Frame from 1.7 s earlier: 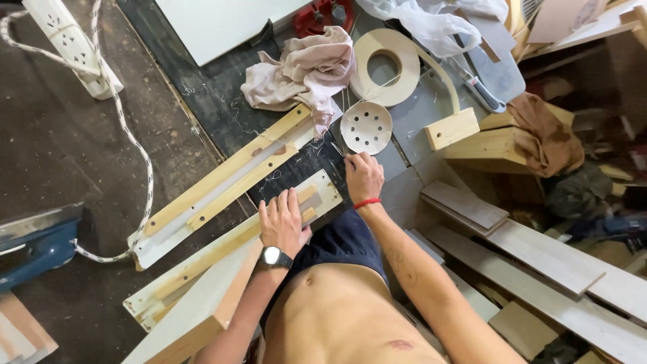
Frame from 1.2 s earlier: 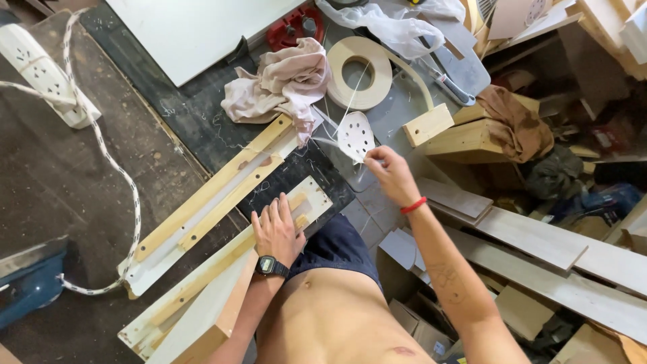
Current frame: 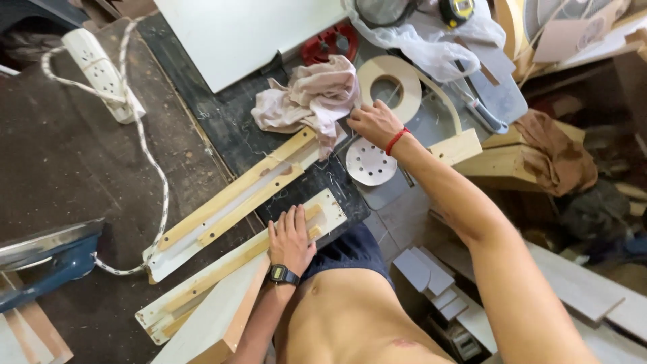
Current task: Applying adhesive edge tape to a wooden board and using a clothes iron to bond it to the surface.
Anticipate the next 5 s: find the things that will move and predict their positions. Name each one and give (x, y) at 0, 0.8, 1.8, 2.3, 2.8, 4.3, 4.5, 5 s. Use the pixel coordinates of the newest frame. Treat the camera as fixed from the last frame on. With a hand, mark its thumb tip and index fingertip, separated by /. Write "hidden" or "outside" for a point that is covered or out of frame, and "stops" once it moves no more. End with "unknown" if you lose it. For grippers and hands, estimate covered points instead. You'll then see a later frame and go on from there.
roll of white edge tape: (387, 90) (387, 90) (387, 90) (387, 90) (387, 90) (435, 200) (402, 236) (401, 259)
crumpled pale pink cloth: (309, 99) (309, 99) (309, 99) (293, 105) (290, 114) stops
left hand: (309, 244)/(299, 206) (309, 243)/(297, 205) (310, 244)/(296, 204) (308, 248)/(294, 207) (310, 247)/(297, 207) (360, 271)/(360, 233) (358, 228)/(357, 197) (375, 264)/(375, 237)
right hand: (358, 123)/(355, 126) (380, 118)/(377, 124) (359, 160)/(356, 140) (270, 148)/(250, 114) (412, 141)/(411, 130) (491, 241)/(452, 213) (486, 261)/(432, 244) (459, 263)/(400, 273)

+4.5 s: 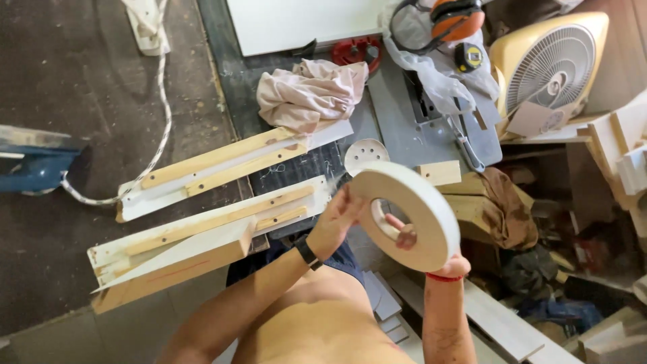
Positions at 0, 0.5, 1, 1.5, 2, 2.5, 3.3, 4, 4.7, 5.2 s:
roll of white edge tape: (402, 216) (405, 229) (363, 213) (365, 198) (313, 211) (317, 210) (309, 209) stops
left hand: (362, 202)/(364, 178) (382, 226)/(390, 200) (365, 306)/(359, 238) outside/(180, 298) (95, 313)/(112, 292) (107, 302)/(108, 293) (120, 300)/(113, 297) (106, 300)/(116, 301) (128, 296)/(131, 298) (109, 294)/(102, 282)
right hand: (479, 242)/(436, 219) (460, 234)/(401, 241) (392, 224)/(405, 212) (384, 216)/(360, 192) (275, 249)/(286, 222) (264, 240)/(288, 214) (270, 248)/(283, 217) (267, 246)/(285, 223) (261, 249)/(284, 221) (259, 248)/(281, 223)

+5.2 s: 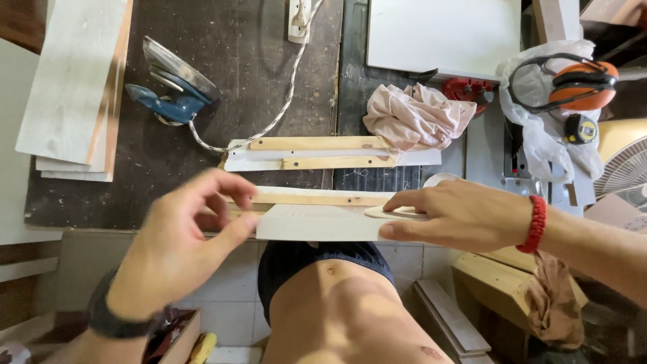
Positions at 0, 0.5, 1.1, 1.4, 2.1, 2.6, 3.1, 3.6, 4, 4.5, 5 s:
roll of white edge tape: (425, 215) (427, 218) (422, 214) (418, 215) (426, 230) (446, 246) (418, 251) (418, 256) (419, 253) (422, 269) (447, 242)
short strip of white edge tape: hidden hidden hidden hidden (306, 232) (319, 227) (287, 125) (301, 142) stops
left hand: (258, 218)/(255, 207) (383, 242)/(381, 194) (374, 222)/(383, 195) (375, 223)/(384, 196) (367, 229)/(382, 200) (365, 227)/(383, 196) (315, 133)/(320, 119) (308, 131)/(312, 107) (384, 323)/(405, 278) (406, 285)/(410, 271) (306, 268)/(307, 251)
right hand: (384, 228)/(387, 216) (384, 229)/(387, 215) (384, 231)/(384, 202) (381, 232)/(381, 205) (382, 237)/(414, 229) (432, 236)/(424, 229) (414, 242)/(405, 232) (417, 248)/(401, 236) (423, 268)/(399, 236) (449, 294)/(395, 245) (432, 257)/(398, 222)

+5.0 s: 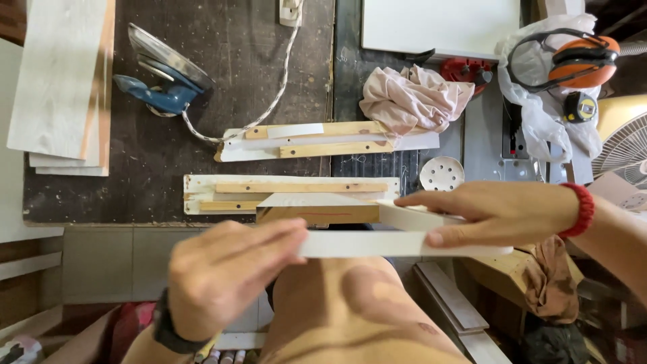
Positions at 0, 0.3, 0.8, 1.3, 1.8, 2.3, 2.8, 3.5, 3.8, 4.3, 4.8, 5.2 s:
roll of white edge tape: (443, 224) (422, 204) (415, 190) (413, 190) (413, 188) (413, 190) (412, 189) (414, 188) (416, 187) (410, 192) (380, 190) (416, 209)
left hand: (302, 256)/(301, 238) (270, 228)/(267, 207) (268, 232)/(264, 205) (267, 230)/(264, 201) (262, 220)/(262, 201) (264, 215)/(256, 199) (259, 215)/(256, 210) (273, 220)/(260, 212) (321, 255)/(302, 229) (349, 234)/(366, 212) (343, 234)/(367, 216) (342, 236)/(368, 216)
right hand: (428, 240)/(394, 207) (397, 215)/(382, 189) (385, 211)/(382, 182) (385, 206)/(384, 179) (389, 208)/(386, 182) (386, 211)/(385, 182) (382, 211)/(383, 185) (382, 212)/(387, 183) (386, 214)/(389, 182) (382, 216)/(380, 187) (374, 221)/(355, 180) (386, 220)/(389, 198)

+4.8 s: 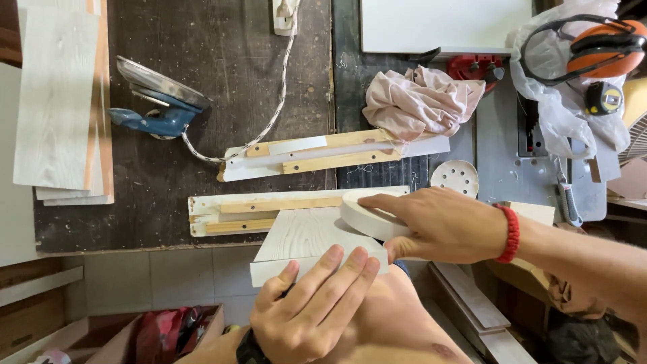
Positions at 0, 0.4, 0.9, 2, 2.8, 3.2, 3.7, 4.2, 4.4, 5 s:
roll of white edge tape: (389, 218) (429, 242) (450, 230) (437, 253) (436, 261) (440, 272) (437, 265) (428, 261) (431, 267) (466, 272)
short strip of white edge tape: hidden (318, 266) (309, 264) (326, 265) (241, 166) (289, 146) (295, 147) stops
left hand: (350, 288)/(376, 260) (349, 288)/(377, 260) (358, 276)/(368, 264) (360, 269)/(374, 261) (262, 187)/(268, 178) (304, 154)/(309, 138) (284, 137)/(286, 122) (424, 305)/(433, 286) (418, 282)/(430, 269) (381, 328)/(381, 307)
right hand: (385, 258)/(363, 204) (397, 258)/(399, 226) (437, 241)/(412, 210) (436, 248)/(414, 230) (437, 255)/(415, 235) (444, 267)/(421, 248) (438, 261)/(413, 238) (431, 262)/(399, 235) (431, 268)/(397, 244) (485, 296)/(422, 254)

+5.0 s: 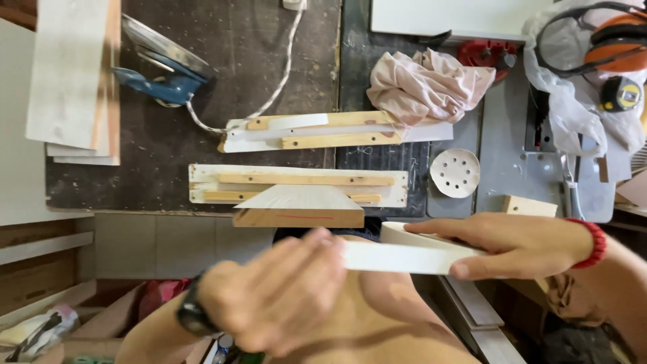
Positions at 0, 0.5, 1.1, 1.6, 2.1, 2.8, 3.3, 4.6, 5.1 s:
roll of white edge tape: (440, 246) (403, 200) (395, 198) (394, 201) (396, 203) (400, 205) (385, 196) (468, 211) (429, 241)
short strip of white edge tape: hidden hidden hidden hidden hidden hidden (292, 222) (295, 224) (266, 93)
left hand: (340, 280)/(344, 264) (233, 221)/(234, 223) (242, 227)/(234, 217) (241, 229)/(232, 220) (237, 230)/(231, 220) (345, 242)/(354, 217) (327, 238)/(349, 223) (333, 233)/(347, 224) (283, 110)/(288, 87)
right hand: (453, 267)/(401, 229) (376, 219)/(369, 195) (380, 218)/(360, 191) (369, 218)/(363, 193) (365, 216)/(368, 194) (372, 223)/(369, 193) (364, 226)/(366, 188) (457, 210)/(442, 190) (434, 235)/(414, 215)

